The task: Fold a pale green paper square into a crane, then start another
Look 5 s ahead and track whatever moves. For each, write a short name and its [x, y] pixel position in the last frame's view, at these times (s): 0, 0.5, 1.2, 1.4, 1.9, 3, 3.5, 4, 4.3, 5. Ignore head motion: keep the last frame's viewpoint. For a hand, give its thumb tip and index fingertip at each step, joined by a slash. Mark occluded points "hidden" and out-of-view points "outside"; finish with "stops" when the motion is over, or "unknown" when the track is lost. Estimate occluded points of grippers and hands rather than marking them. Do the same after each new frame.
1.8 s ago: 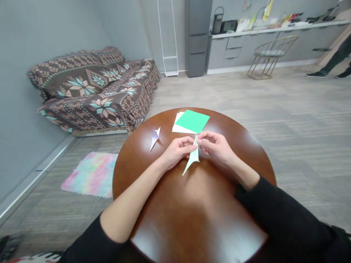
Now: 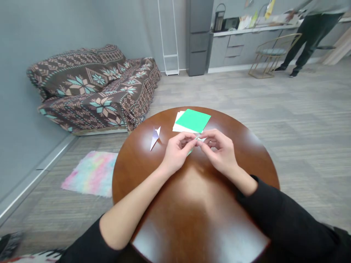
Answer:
pale green paper crane: [193, 145] [191, 143] [191, 144] [192, 143] [189, 147] [199, 141] [197, 138] stops
left hand: [199, 141]/[197, 141] [198, 142]/[199, 142] [199, 143]/[198, 143] [199, 143]/[197, 143] [198, 142]/[196, 139] [197, 152]/[197, 143] [201, 147]/[195, 143] [198, 144]/[198, 142] stops
right hand: [199, 142]/[201, 141] [200, 142]/[202, 144] [200, 143]/[202, 148] [200, 143]/[205, 140] [200, 139]/[201, 139] [201, 135]/[204, 140] [198, 140]/[202, 144] [200, 136]/[203, 138] [197, 141]/[199, 142] [197, 141]/[206, 138]

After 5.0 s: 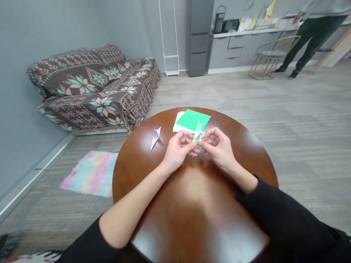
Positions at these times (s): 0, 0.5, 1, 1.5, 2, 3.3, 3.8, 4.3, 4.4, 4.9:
pale green paper crane: [198, 136] [198, 135] [196, 134] [196, 136] [194, 140] [192, 142] [190, 141] [167, 142] [164, 140] [152, 137]
purple paper crane: [155, 136] [155, 136] [155, 136] [155, 136] [155, 136] [155, 136] [155, 136] [155, 136] [155, 139] [144, 140]
left hand: [201, 143]/[193, 139] [198, 141]/[193, 140] [199, 141]/[191, 139] [199, 143]/[192, 139] [195, 141]/[190, 138] [195, 143]/[193, 141] [189, 139]/[186, 134] [156, 140]/[157, 129] [155, 138]/[157, 132] [143, 141]/[142, 131]
right hand: [197, 142]/[206, 139] [198, 140]/[202, 136] [197, 141]/[200, 141] [197, 143]/[203, 137] [198, 138]/[195, 142] [192, 143]/[193, 145] [191, 143]/[192, 146] [172, 142]/[171, 146] [168, 140]/[167, 143] [158, 136]/[156, 131]

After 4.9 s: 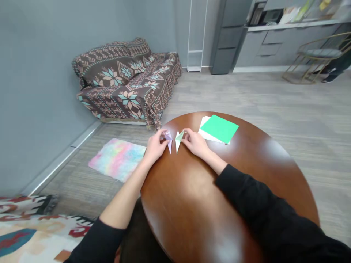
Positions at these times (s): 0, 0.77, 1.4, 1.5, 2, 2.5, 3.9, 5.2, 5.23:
pale green paper crane: [179, 139] [189, 137] [190, 137] [188, 137] [185, 141] stops
bright green paper square: [220, 129] [220, 130] [218, 129] [219, 128] [223, 151] [221, 195] [211, 176] [217, 175] [216, 174]
left hand: [169, 141]/[169, 130] [182, 140]/[189, 133] [186, 139]/[188, 139] [185, 138]/[187, 138] [182, 143]/[182, 123] [219, 226]/[221, 197] [216, 181]/[217, 164] [223, 180]/[222, 167] [223, 181]/[222, 166]
right hand: [184, 138]/[182, 133] [222, 141]/[221, 141] [225, 139]/[224, 141] [227, 138]/[225, 141] [237, 166]/[229, 166] [239, 214]/[232, 213] [220, 152]/[220, 152] [228, 167]/[230, 167] [227, 167]/[230, 167]

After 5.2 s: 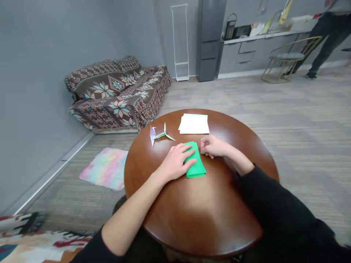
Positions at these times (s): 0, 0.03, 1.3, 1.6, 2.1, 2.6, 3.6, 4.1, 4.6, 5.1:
left hand: [196, 162]/[197, 152] [196, 162]/[197, 151] [194, 168]/[198, 151] [194, 167]/[199, 150] [195, 167]/[199, 151] [190, 163]/[192, 146] stops
right hand: [203, 152]/[204, 151] [202, 152]/[203, 151] [199, 147]/[202, 146] [199, 147]/[202, 146] [199, 146]/[202, 145] [202, 163]/[203, 161] [200, 166]/[202, 163] [201, 165]/[203, 163] [204, 170]/[205, 168] [203, 170]/[204, 169]

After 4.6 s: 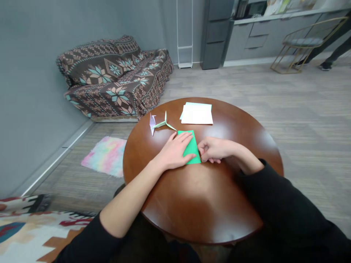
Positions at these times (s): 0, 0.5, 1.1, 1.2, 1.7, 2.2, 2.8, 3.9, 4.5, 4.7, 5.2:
bright green paper square: [189, 147] [189, 147] [189, 147] [189, 147] [194, 158] [195, 160] [193, 154] stops
left hand: [194, 156]/[195, 137] [193, 156]/[195, 137] [194, 156]/[195, 137] [195, 156]/[195, 137] [199, 172]/[203, 147] [201, 173]/[202, 146] [200, 166]/[198, 141] [198, 167]/[195, 141] [188, 163]/[189, 142] [185, 170]/[188, 150] [183, 172]/[187, 162]
right hand: [205, 162]/[206, 160] [204, 162]/[205, 161] [206, 161]/[206, 161] [206, 161]/[206, 161] [207, 141]/[210, 140] [205, 142]/[207, 141] [199, 142]/[201, 141] [194, 157]/[193, 153] [192, 159]/[192, 151] stops

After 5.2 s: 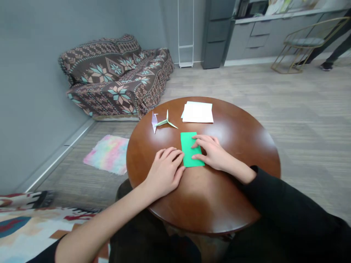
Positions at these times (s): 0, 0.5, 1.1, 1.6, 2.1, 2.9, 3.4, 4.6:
bright green paper square: [192, 149] [192, 149] [192, 149] [198, 137] [202, 141] [203, 144] [203, 138] [204, 144]
left hand: [184, 167]/[188, 158] [183, 146]/[184, 139] [191, 153]/[185, 137] [204, 149]/[199, 132] [200, 131]/[203, 127] [196, 128]/[215, 134] [196, 130]/[214, 137] [199, 142]/[201, 136]
right hand: [192, 157]/[193, 150] [193, 157]/[194, 150] [198, 140]/[200, 140] [213, 126]/[216, 127] [206, 131]/[213, 123] [211, 130]/[217, 123] [214, 128]/[220, 123] [212, 133]/[215, 132]

